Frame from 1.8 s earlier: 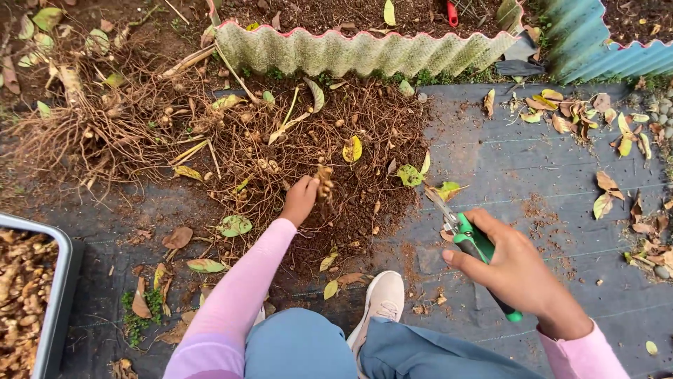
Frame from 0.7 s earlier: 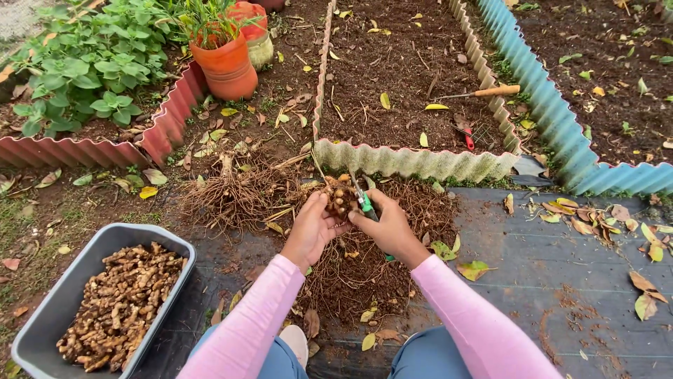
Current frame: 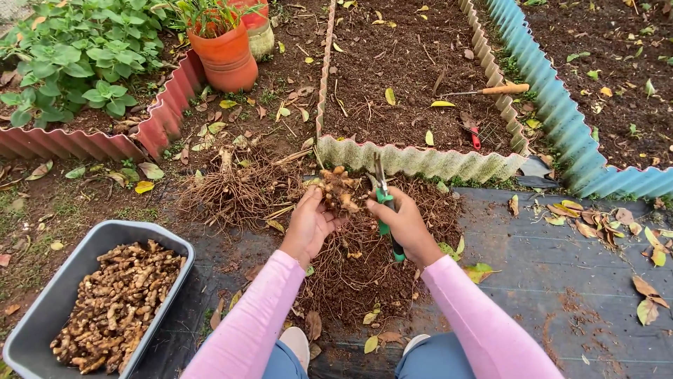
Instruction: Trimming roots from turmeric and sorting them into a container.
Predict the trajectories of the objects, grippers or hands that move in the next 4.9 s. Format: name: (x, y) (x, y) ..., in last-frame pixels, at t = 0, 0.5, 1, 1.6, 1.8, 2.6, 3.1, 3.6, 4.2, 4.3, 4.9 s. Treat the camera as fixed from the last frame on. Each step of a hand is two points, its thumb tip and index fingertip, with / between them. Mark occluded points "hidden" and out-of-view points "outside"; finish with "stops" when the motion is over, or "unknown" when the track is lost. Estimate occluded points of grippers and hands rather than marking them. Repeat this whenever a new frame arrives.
turmeric rhizome clump: (339, 191) (362, 211) (367, 213) (350, 201) (350, 202) (340, 200) (348, 203) (355, 207) stops
green-handled pruning shears: (384, 201) (389, 205) (397, 205) (400, 223) (400, 225) (394, 225) (400, 221) (407, 226) (408, 224) stops
left hand: (318, 189)/(327, 182) (353, 204)/(363, 205) (350, 199)/(365, 201) (344, 205)/(347, 201) (342, 201)/(343, 206) (338, 197)/(334, 202) (342, 194)/(337, 197) (352, 207)/(347, 208) (354, 206)/(348, 210) (354, 205)/(347, 207) (360, 209)/(352, 205)
right hand: (365, 207)/(367, 202) (371, 208)/(370, 200) (380, 209)/(383, 205) (393, 239)/(406, 218) (398, 241)/(404, 209) (396, 241)/(403, 213) (400, 240)/(408, 212) (404, 242)/(420, 226) (406, 239)/(423, 233) (407, 236)/(425, 225) (405, 239)/(425, 225)

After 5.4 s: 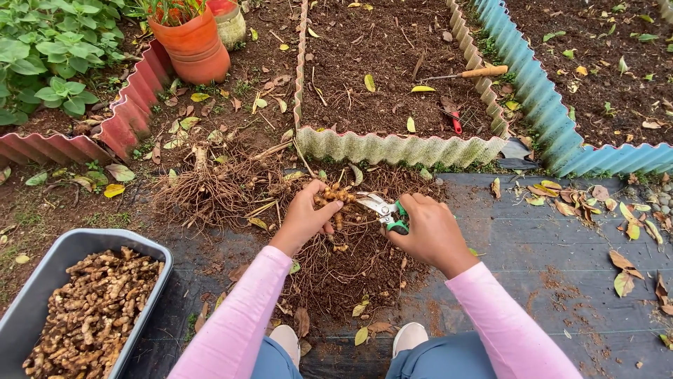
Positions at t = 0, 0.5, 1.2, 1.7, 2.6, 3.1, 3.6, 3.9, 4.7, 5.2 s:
turmeric rhizome clump: (334, 198) (336, 206) (342, 195) (341, 187) (343, 184) (345, 182) (349, 180) (346, 182) (355, 187) (355, 185)
green-handled pruning shears: (393, 216) (392, 221) (386, 221) (386, 221) (385, 220) (385, 220) (389, 219) (385, 217) (390, 222) (384, 226)
left hand: (340, 203)/(332, 200) (339, 209)/(337, 208) (331, 194)/(333, 198) (325, 190)/(327, 195) (329, 190)/(329, 187) (333, 191)/(331, 184) (338, 191)/(335, 183) (335, 190)/(334, 185) (341, 192)/(340, 192) (343, 196)/(339, 196)
right hand: (384, 230)/(405, 216) (378, 233)/(402, 220) (375, 239)/(397, 220) (374, 238)/(400, 227) (371, 235)/(397, 224) (373, 236)/(399, 227) (373, 233)/(403, 227) (374, 233)/(398, 218) (380, 239)/(402, 220) (374, 242)/(399, 228)

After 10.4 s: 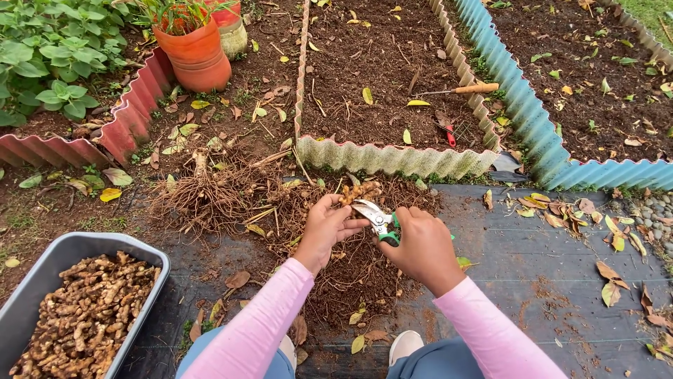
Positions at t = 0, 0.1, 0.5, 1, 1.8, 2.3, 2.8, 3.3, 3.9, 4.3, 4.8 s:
turmeric rhizome clump: (359, 194) (359, 194) (357, 195) (356, 192) (343, 213) (336, 211) (335, 214) (335, 217) (335, 220) (337, 220) (339, 223)
green-handled pruning shears: (388, 226) (388, 227) (390, 226) (404, 211) (396, 235) (396, 237) (387, 240) (388, 242) (392, 239) (393, 231) (393, 232)
left hand: (346, 206)/(350, 202) (345, 205)/(351, 202) (345, 204)/(351, 204) (338, 200)/(344, 199) (332, 198)/(339, 205) (330, 204)/(324, 203) (337, 206)/(335, 207) (337, 210)/(335, 206) (331, 207)/(336, 202) (326, 208)/(334, 199) (333, 209)/(342, 205)
right hand: (378, 242)/(402, 229) (380, 239)/(402, 228) (386, 236)/(403, 227) (382, 221)/(408, 229) (378, 252)/(398, 237) (386, 256)/(409, 238) (374, 257)/(399, 242) (379, 256)/(396, 235) (378, 256)/(403, 240) (381, 248)/(402, 227) (383, 247)/(401, 226)

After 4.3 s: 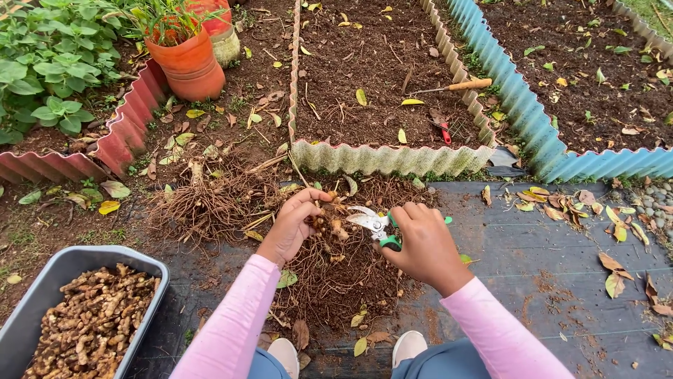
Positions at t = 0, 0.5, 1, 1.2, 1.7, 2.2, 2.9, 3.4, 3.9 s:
turmeric rhizome clump: (330, 221) (332, 224) (336, 227) (336, 226) (338, 219) (342, 221) (346, 221) (343, 219) (342, 214)
left hand: (319, 209)/(326, 200) (325, 210)/(335, 206) (331, 214)/(341, 206) (334, 216)/(343, 205) (342, 222)/(349, 205) (334, 214)/(349, 205) (336, 213)/(351, 204) (339, 219)/(354, 201) (331, 211)/(346, 195)

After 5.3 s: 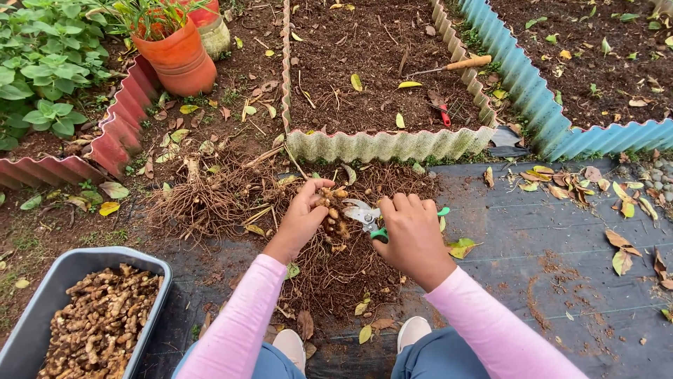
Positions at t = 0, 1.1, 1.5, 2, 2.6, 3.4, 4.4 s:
turmeric rhizome clump: (332, 210) (297, 203) (292, 207) (294, 210) (300, 214) (308, 223) (304, 215)
green-handled pruning shears: (377, 221) (391, 208) (361, 219) (360, 224) (362, 223) (354, 236) (356, 244)
left hand: (326, 208)/(335, 186) (284, 201)/(284, 191) (280, 219)/(279, 193) (270, 215)/(284, 190) (277, 214)/(293, 191) (294, 228)/(308, 198) (295, 228)/(304, 196)
right hand: (374, 239)/(386, 214) (374, 222)/(401, 213) (347, 242)/(372, 224) (350, 244)/(369, 225) (346, 243)/(373, 228) (344, 257)/(368, 239) (337, 267)/(367, 250)

